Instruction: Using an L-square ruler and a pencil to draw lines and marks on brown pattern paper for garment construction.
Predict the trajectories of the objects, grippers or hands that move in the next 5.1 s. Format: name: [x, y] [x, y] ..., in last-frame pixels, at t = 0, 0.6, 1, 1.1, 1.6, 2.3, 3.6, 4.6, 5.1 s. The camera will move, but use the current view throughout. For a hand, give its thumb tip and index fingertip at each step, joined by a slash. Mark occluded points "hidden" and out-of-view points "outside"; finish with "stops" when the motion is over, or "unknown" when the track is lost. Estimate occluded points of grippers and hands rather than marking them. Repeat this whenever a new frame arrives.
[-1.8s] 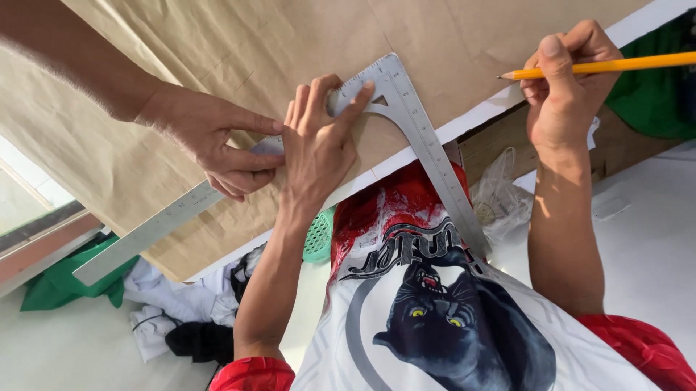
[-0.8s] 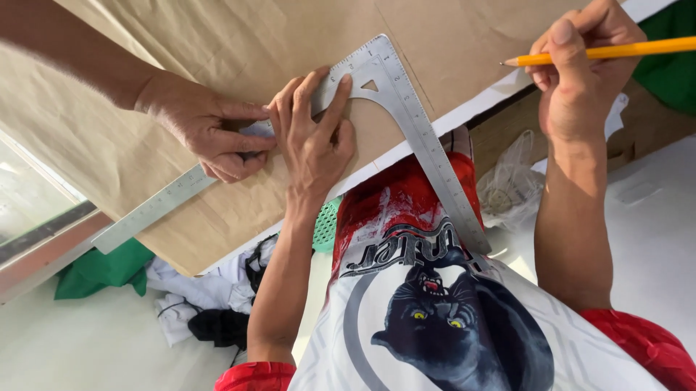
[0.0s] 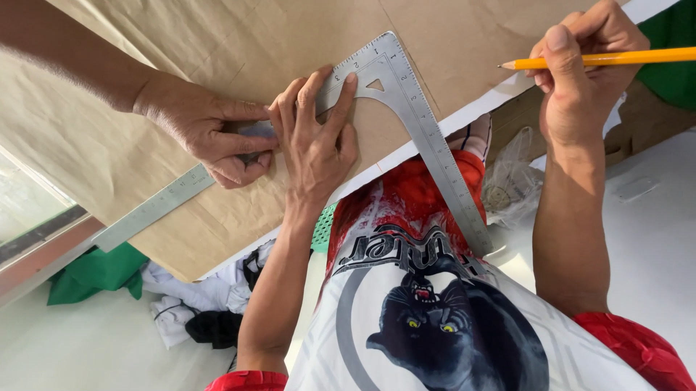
metal L-square ruler: [259, 133] [260, 138] [259, 136] [259, 136] [258, 134] [265, 129] [264, 132] [262, 133] [249, 146]
yellow pencil: [609, 59] [605, 62] [602, 63] [600, 65] [607, 112] [458, 158] [528, 12] [483, 150] [467, 197]
left hand: [331, 120]/[353, 78] [336, 123]/[350, 91] [332, 124]/[343, 112] [332, 116]/[348, 90] [386, 106]/[351, 79] [397, 87]/[357, 67] [390, 102]/[362, 80] [384, 100]/[356, 83] [385, 114]/[362, 99]
right hand: [552, 28]/[568, 52] [547, 31]/[566, 55] [538, 34]/[557, 53] [531, 36]/[551, 54] [601, 75]/[570, 104] [437, 160]/[448, 142] [427, 11]/[462, 34] unknown

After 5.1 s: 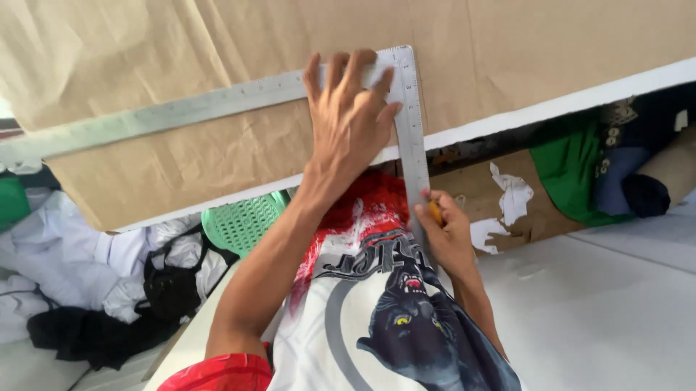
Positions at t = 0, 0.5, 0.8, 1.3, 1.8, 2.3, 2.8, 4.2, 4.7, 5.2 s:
metal L-square ruler: [261, 92] [402, 66] [354, 62] outside outside outside outside outside outside outside
yellow pencil: [434, 210] [613, 210] [568, 180] [441, 3] [424, 23] [426, 25] [432, 22] [433, 38] [434, 31] [436, 30]
left hand: [400, 105]/[393, 80] [389, 229]/[392, 224] [301, 224]/[306, 222] [301, 232]/[304, 236] [294, 235]/[295, 241] outside outside outside outside outside
right hand: [421, 206]/[419, 201] [571, 195]/[559, 192] [533, 176]/[523, 187] [420, 37]/outside [402, 42]/[440, 18] [413, 24]/[434, 25] [415, 21]/[432, 17] [408, 39]/[430, 31] [408, 32]/[430, 23] [410, 32]/[433, 30]

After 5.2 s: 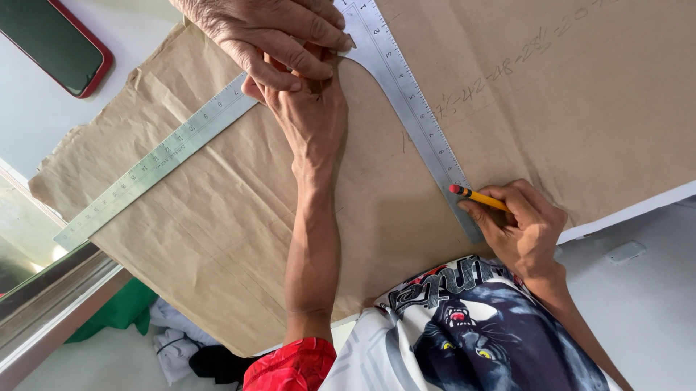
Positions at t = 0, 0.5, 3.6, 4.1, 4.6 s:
metal L-square ruler: [234, 102] [231, 102] [218, 93] [200, 117] [191, 141]
yellow pencil: [485, 200] [484, 199] outside [545, 52] [477, 195]
left hand: [323, 63]/[336, 43] [323, 60]/[326, 42] [309, 36]/[320, 17] [303, 47]/[297, 16] [304, 74]/[269, 33]
right hand: [459, 205]/[482, 197] [459, 206]/[480, 194] outside outside [455, 229]/[491, 208]

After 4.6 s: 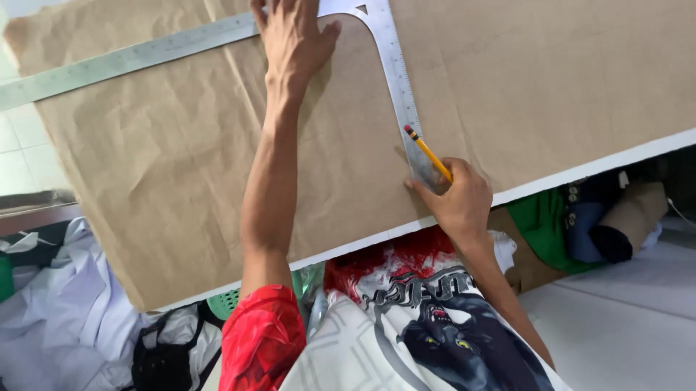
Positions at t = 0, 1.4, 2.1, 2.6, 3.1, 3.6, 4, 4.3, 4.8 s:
metal L-square ruler: [228, 30] hidden [211, 303] [227, 264] [255, 236] [253, 235] [248, 239] [250, 236] [255, 236]
yellow pencil: [432, 157] [601, 154] [581, 125] [571, 110] [615, 121] [610, 118] [606, 128] stops
brown pattern paper: [430, 98] [409, 142] [393, 164] [393, 132] [429, 119] [422, 113] [411, 119] stops
left hand: [329, 29]/outside [86, 102]/[83, 261] [294, 268]/[303, 254] [320, 241]/[311, 220] [341, 218]/[330, 194] stops
right hand: [411, 184]/[439, 174] [597, 152]/[574, 160] unknown

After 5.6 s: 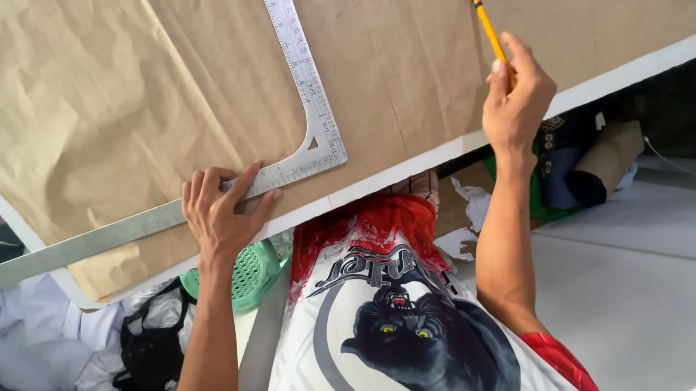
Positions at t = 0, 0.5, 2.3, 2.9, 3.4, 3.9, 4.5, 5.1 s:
metal L-square ruler: [174, 214] [178, 206] [25, 227] outside outside stops
yellow pencil: [493, 38] [486, 49] hidden [307, 161] [245, 141] [191, 144] [207, 152] [212, 151]
brown pattern paper: [364, 71] [387, 51] [232, 128] [128, 103] stops
left hand: [279, 186]/[258, 165] [265, 170]/[256, 160] [151, 212]/[133, 187] [106, 207]/[83, 184] stops
right hand: [500, 58]/[501, 38] [491, 75]/[500, 53] unknown

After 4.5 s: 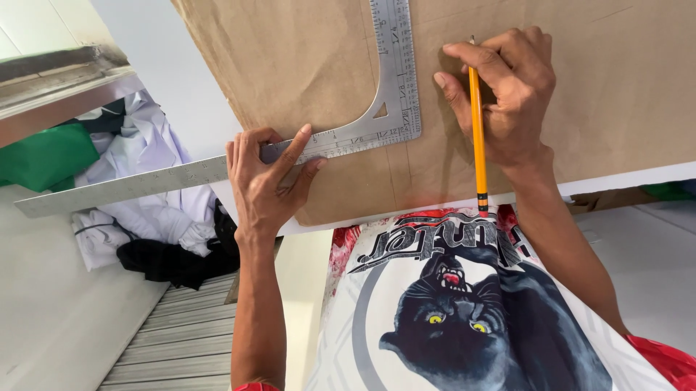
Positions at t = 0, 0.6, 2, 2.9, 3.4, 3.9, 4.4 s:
yellow pencil: [477, 128] [502, 138] [408, 136] [404, 130] [579, 170] [524, 163] [502, 170]
right hand: [434, 71]/[446, 48] [459, 73]/[458, 52] [406, 88]/[413, 48] [406, 80]/[410, 42] [504, 122]/[500, 132] [437, 126]/[449, 154] [429, 119]/[448, 150]

